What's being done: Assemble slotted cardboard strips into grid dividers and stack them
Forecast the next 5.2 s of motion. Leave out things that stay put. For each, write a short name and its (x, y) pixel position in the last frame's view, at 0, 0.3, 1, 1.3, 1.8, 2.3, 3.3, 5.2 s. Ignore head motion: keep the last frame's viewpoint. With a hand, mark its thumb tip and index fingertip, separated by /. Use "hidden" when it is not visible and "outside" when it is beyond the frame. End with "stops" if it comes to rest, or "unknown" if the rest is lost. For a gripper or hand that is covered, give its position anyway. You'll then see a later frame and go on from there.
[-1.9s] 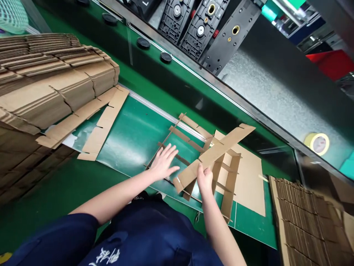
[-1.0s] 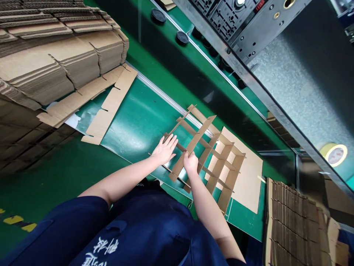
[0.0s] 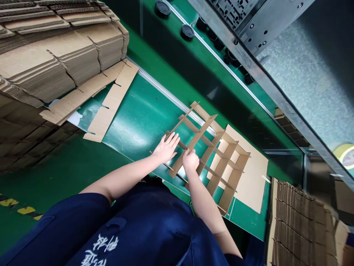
cardboard grid divider: (204, 160) (203, 160) (205, 158) (203, 163) (201, 167) (200, 166) (201, 164) outside
short slotted cardboard strip: (193, 144) (192, 145) (190, 146) (191, 144) (183, 153) (182, 151) (183, 150) hidden
left hand: (177, 152)/(180, 138) (176, 152)/(180, 138) (177, 152)/(180, 139) (187, 165)/(192, 151) (195, 160)/(201, 149) (208, 128)/(208, 117) (210, 125)/(212, 114) unknown
right hand: (188, 150)/(189, 153) (195, 143)/(198, 143) (191, 136)/(197, 130) (227, 170)/(235, 166) (233, 189)/(232, 188) (231, 190)/(232, 188) (230, 191)/(230, 190) unknown

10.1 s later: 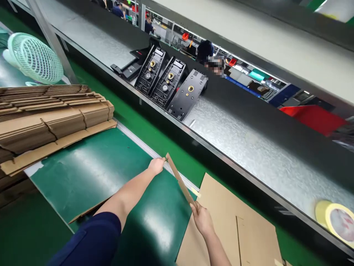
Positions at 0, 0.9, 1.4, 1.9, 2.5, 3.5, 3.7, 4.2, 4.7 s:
short slotted cardboard strip: (119, 192) (123, 189) (130, 185) (132, 184) (129, 185) (125, 188) (134, 185) (127, 189) (120, 194)
long slotted cardboard strip: (189, 198) (194, 194) (198, 198) (197, 202) stops
long slotted cardboard strip: (244, 248) (244, 248) (244, 248) outside (176, 234) (178, 219) (179, 225) (184, 234) (184, 234)
left hand: (162, 165)/(165, 161) (162, 160)/(164, 153) (161, 163)/(163, 157) (137, 181)/(138, 174) (137, 181)/(141, 174) (136, 183)/(145, 170) (135, 188)/(143, 176) unknown
right hand: (193, 204)/(191, 207) (191, 193)/(190, 191) (194, 195)/(198, 189) outside (179, 236)/(173, 224) (177, 217)/(175, 210) (210, 245)/(207, 234) outside outside

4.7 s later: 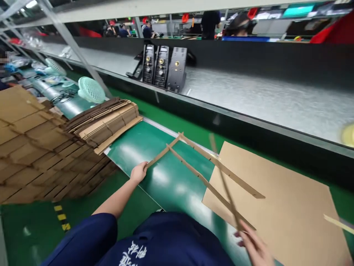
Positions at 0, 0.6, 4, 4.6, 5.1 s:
long slotted cardboard strip: (231, 203) (171, 192) (180, 190) stops
left hand: (146, 166)/(148, 163) (150, 163)/(150, 153) (141, 172)/(141, 163) (140, 174)/(143, 170) (137, 178)/(137, 171)
right hand: (244, 234)/(239, 222) (195, 210)/(192, 207) unknown

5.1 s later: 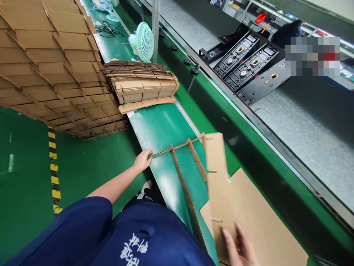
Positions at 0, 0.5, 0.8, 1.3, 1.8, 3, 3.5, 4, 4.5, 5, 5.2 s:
short slotted cardboard strip: (173, 149) (172, 148) (173, 147) (174, 147) (176, 149) (177, 126) (179, 154) (181, 154) stops
long slotted cardboard strip: (218, 179) (218, 179) (218, 179) (218, 179) (218, 179) (208, 174) (214, 177) (219, 167) stops
long slotted cardboard strip: (201, 170) (201, 170) (201, 170) (201, 170) (201, 170) (191, 174) (208, 189) (208, 189) (204, 178) (198, 172) (198, 172)
long slotted cardboard strip: (188, 198) (188, 198) (188, 198) (188, 198) (188, 198) (186, 180) (196, 196) (196, 196) (196, 196) (184, 186) (181, 185)
long slotted cardboard strip: (221, 203) (177, 197) (179, 199) (178, 201) (175, 201) (179, 189) (193, 218) stops
left hand: (151, 157)/(153, 151) (149, 157)/(147, 150) (150, 156)/(152, 148) (151, 156)/(154, 151) (151, 157)/(152, 151) (170, 136)/(169, 119) (169, 161)/(168, 152) (170, 164)/(170, 154) (169, 164)/(169, 155) (169, 166)/(169, 158) (169, 167)/(168, 158)
right hand: (217, 228)/(223, 217) (185, 207)/(183, 196) (184, 207)/(182, 196) (184, 207)/(178, 197) (192, 233)/(197, 224) (236, 248)/(224, 238) (239, 225)/(237, 217) (238, 217)/(235, 210) (236, 226)/(237, 219) (221, 245)/(219, 240) (221, 249)/(218, 245)

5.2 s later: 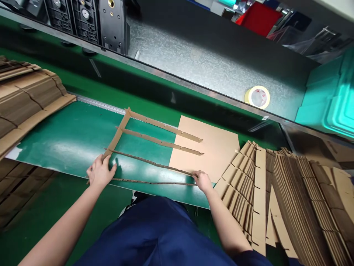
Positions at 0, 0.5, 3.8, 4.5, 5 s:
long slotted cardboard strip: (149, 183) (149, 184) (102, 182) (137, 189) (136, 189)
short slotted cardboard strip: hidden hidden (175, 150) (212, 165) (206, 163)
left hand: (114, 163)/(110, 156) (114, 165)/(110, 156) (138, 186)/(143, 162) (177, 200)/(189, 197) (179, 201)/(189, 198)
right hand: (194, 175)/(192, 175) (192, 182)/(191, 181) (140, 173)/(138, 173) (206, 189)/(205, 191) (200, 186)/(201, 188)

